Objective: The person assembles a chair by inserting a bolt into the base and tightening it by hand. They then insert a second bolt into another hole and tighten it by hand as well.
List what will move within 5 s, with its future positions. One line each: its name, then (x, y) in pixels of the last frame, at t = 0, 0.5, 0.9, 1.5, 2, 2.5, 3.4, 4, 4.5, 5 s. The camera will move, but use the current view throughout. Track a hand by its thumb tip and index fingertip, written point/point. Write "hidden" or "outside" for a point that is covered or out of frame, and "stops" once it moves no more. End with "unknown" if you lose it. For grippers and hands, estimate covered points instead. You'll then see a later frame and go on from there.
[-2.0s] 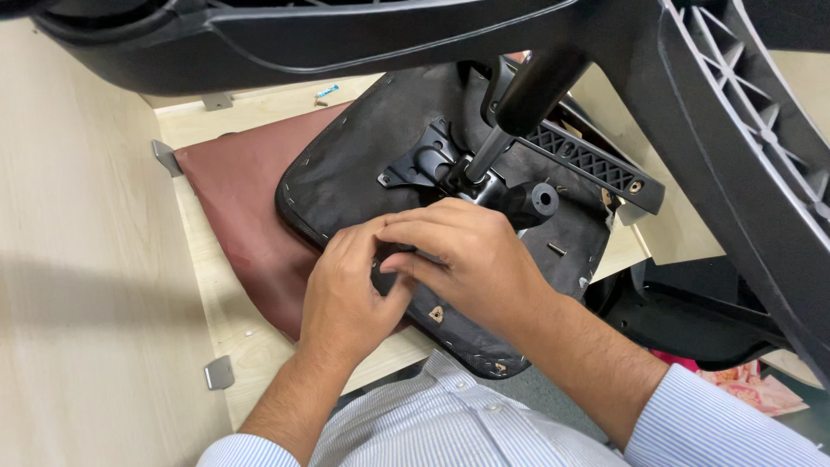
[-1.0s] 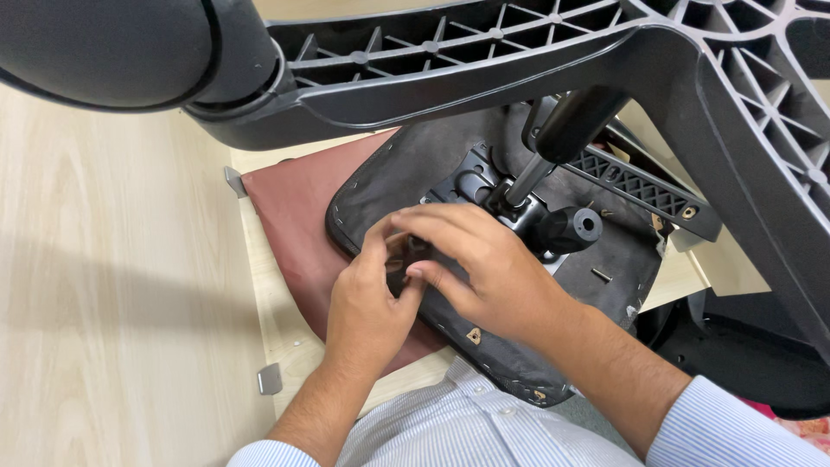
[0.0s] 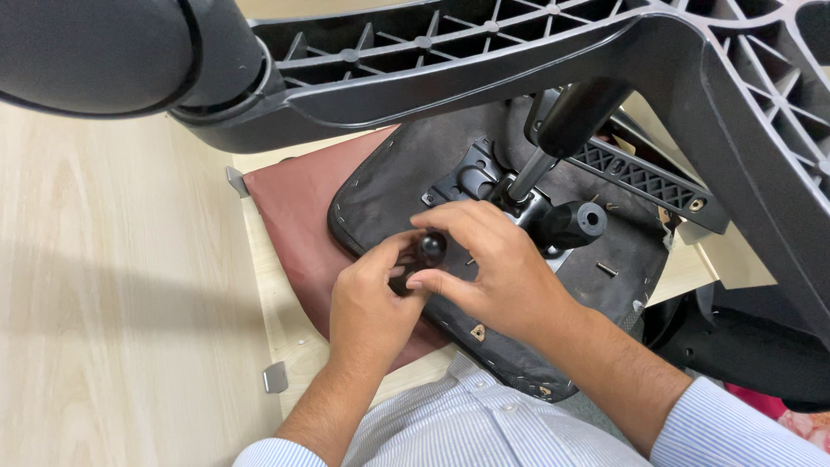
black screwdriver: (425, 252) (426, 256) (422, 256) (429, 264) (424, 267) (426, 264) (415, 256) (416, 257) (413, 265) (424, 250)
left hand: (432, 269)/(420, 232) (430, 273)/(420, 245) (436, 279)/(427, 234) (433, 281)/(425, 248) (442, 283)/(426, 236) (443, 280)/(431, 235) (433, 266)/(418, 251) (430, 271)/(419, 251) (426, 269)/(417, 247) (436, 269)/(417, 204)
right hand: (414, 284)/(421, 225) (417, 280)/(422, 239) (419, 274)/(433, 236) (419, 282)/(428, 245) (422, 286)/(438, 251) (423, 280)/(421, 243) (424, 265)/(413, 233) (417, 265)/(408, 231) (414, 273)/(401, 241) (415, 263)/(415, 226)

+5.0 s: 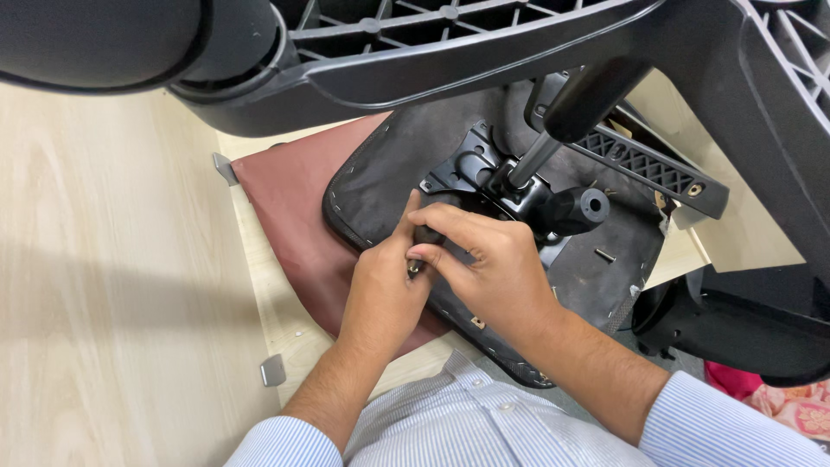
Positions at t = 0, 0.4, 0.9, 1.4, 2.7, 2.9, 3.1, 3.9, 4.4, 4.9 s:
black screwdriver: (423, 240) (457, 233) (583, 237) (626, 251) (598, 257) (590, 258) (580, 266) (558, 277) (567, 267) (557, 273)
metal bolt: (414, 267) (429, 249) stops
metal bolt: (476, 243) (476, 243) (476, 243) (476, 243) (492, 292) (496, 298) (495, 296) (493, 289) (490, 293) (488, 298)
metal bolt: hidden hidden (542, 294) (542, 294) (542, 294) (535, 287) (524, 290) (509, 281) (508, 271) (522, 271)
left hand: (435, 260)/(415, 192) (435, 261)/(422, 214) (453, 291)/(462, 261) (477, 281)/(472, 265) (490, 294)/(484, 279) (493, 301)/(489, 289) (491, 298)/(489, 288) (499, 291)/(490, 281) (490, 267)/(489, 258) (478, 297)/(483, 287)
right hand: (414, 253)/(415, 216) (452, 247)/(461, 205) (587, 241)/(593, 209) (636, 253)/(638, 225) (602, 256)/(602, 236) (597, 259)/(594, 239) (590, 266)/(586, 245) (561, 288)/(557, 268) (576, 275)/(575, 251) (567, 278)/(561, 259)

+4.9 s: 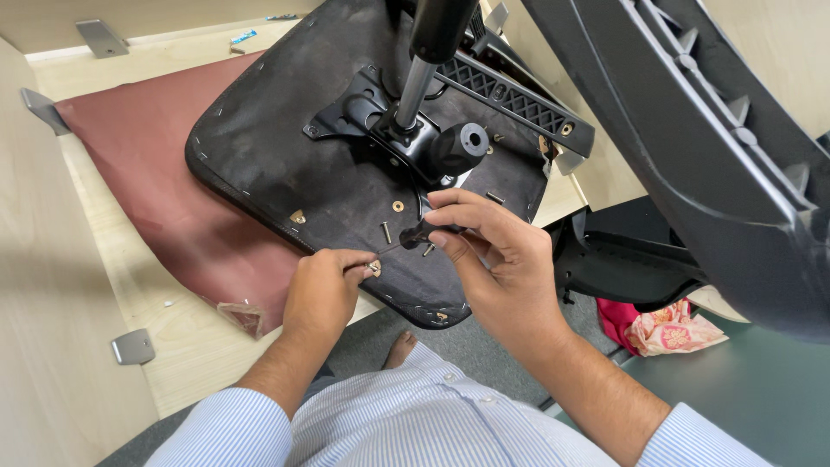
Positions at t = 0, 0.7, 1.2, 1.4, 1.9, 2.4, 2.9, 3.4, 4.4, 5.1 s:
black screwdriver: (427, 231) (422, 242) (417, 246) (415, 247) (401, 248) (399, 253) (401, 256) (399, 255) (386, 249) (384, 255)
metal bolt: (373, 266) (377, 266) (380, 267) (381, 266) (381, 265) (385, 266) (378, 274) (388, 283) (375, 286) (371, 285)
left hand: (367, 266)/(374, 256) (379, 268)/(380, 260) (383, 271)/(382, 264) (382, 268)/(382, 260) (385, 264)/(389, 253) (391, 266)/(391, 265) (407, 268)/(401, 256) (412, 276)/(400, 230) (407, 265)/(392, 228) (406, 276)/(408, 223)
right hand: (438, 236)/(429, 216) (428, 248)/(422, 225) (416, 252)/(411, 231) (415, 256)/(410, 235) (410, 262)/(389, 226) (404, 256)/(381, 216) (389, 268)/(390, 226) (395, 263)/(385, 221) (388, 264)/(380, 213) (390, 271)/(376, 225)

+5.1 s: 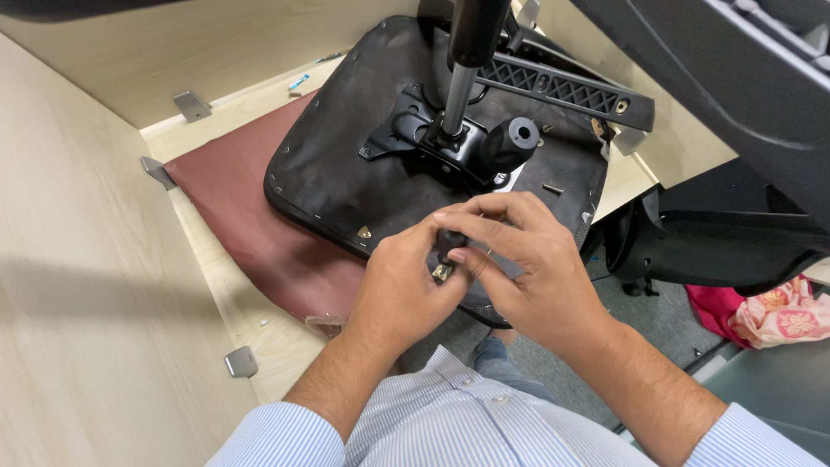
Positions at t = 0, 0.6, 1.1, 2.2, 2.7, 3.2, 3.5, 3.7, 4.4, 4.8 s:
black screwdriver: (449, 244) (461, 249) (463, 241) (465, 233) (472, 228) (479, 238) (483, 238) (471, 236) (479, 233) (478, 238)
left hand: (472, 263)/(467, 212) (483, 265)/(474, 237) (481, 256)/(468, 182) (479, 260)/(478, 208) (469, 264)/(464, 219) (488, 263)/(480, 229) (499, 280)/(483, 244) (483, 258)/(476, 216) (494, 262)/(482, 222) (482, 260)/(468, 188)
right hand: (456, 258)/(439, 214) (472, 252)/(452, 213) (471, 249)/(450, 216) (480, 241)/(463, 203) (466, 251)/(453, 190) (484, 247)/(471, 201) (474, 250)/(472, 211) (478, 249)/(461, 209) (472, 242)/(470, 203) (473, 239)/(465, 207)

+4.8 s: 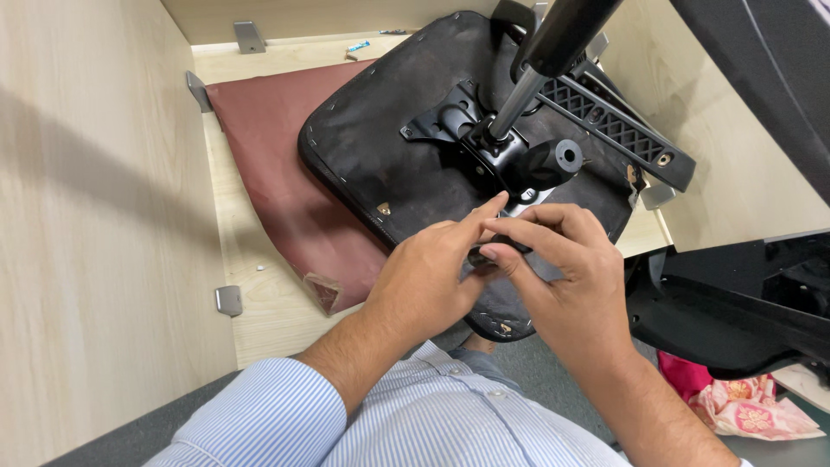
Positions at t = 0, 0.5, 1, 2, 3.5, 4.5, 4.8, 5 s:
left hand: (495, 273)/(498, 200) (495, 270)/(490, 219) (492, 273)/(500, 208) (505, 296)/(497, 225) (481, 271)/(493, 222) (482, 269)/(493, 227) (481, 268)/(505, 203) (481, 286)/(493, 235)
right hand: (493, 250)/(494, 217) (490, 253)/(496, 203) (482, 253)/(493, 210) (492, 256)/(499, 217) (502, 265)/(502, 218) (484, 267)/(500, 220) (498, 259)/(502, 220) (477, 266)/(501, 230)

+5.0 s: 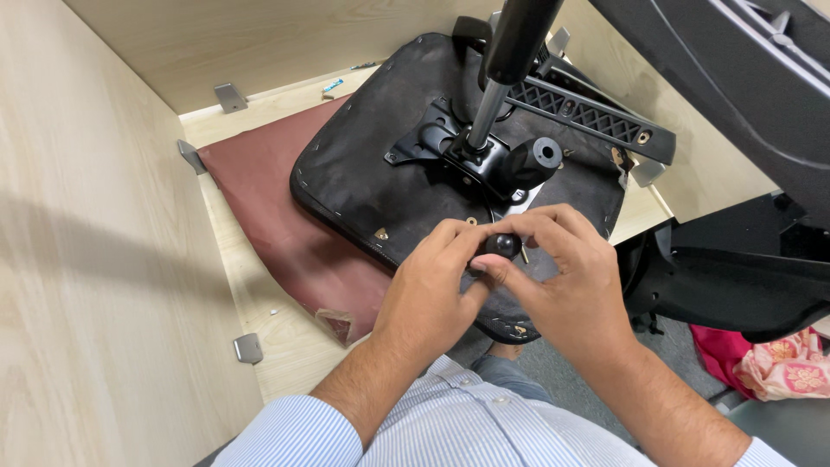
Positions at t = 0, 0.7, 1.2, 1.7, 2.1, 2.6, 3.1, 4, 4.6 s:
black screwdriver: (501, 246) (493, 250) (497, 255) (503, 255) (493, 244) (506, 248) (505, 247) (503, 254) (492, 263)
left hand: (489, 281)/(491, 231) (492, 273)/(487, 231) (486, 286)/(493, 238) (504, 293)/(502, 236) (485, 262)/(496, 212) (491, 269)/(497, 230) (508, 279)/(503, 227) (488, 280)/(498, 229) (486, 293)/(485, 253)
right hand: (481, 262)/(498, 225) (486, 268)/(487, 222) (476, 270)/(498, 236) (488, 268)/(495, 235) (500, 250)/(492, 216) (480, 261)/(512, 232) (488, 260)/(504, 227) (478, 270)/(515, 234) (476, 279)/(487, 240)

